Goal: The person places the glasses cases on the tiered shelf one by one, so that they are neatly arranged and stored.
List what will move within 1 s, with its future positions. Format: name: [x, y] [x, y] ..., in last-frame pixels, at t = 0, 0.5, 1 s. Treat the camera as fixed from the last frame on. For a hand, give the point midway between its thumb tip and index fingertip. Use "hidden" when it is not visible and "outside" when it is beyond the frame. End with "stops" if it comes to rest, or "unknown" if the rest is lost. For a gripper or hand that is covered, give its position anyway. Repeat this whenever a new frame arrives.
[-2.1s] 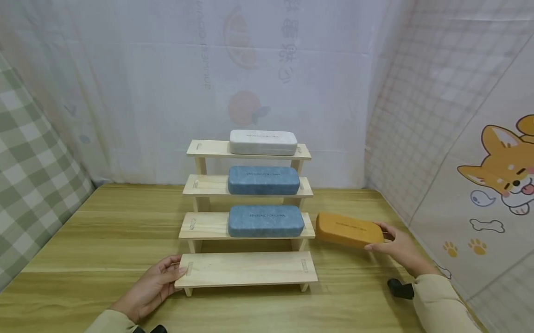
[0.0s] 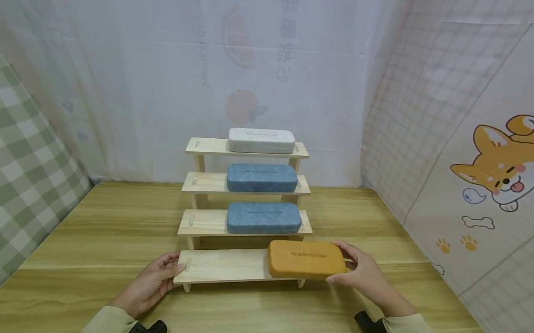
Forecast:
orange glasses case: [307, 259] [287, 260] [273, 259]
right hand: [336, 260] [316, 259] [302, 256]

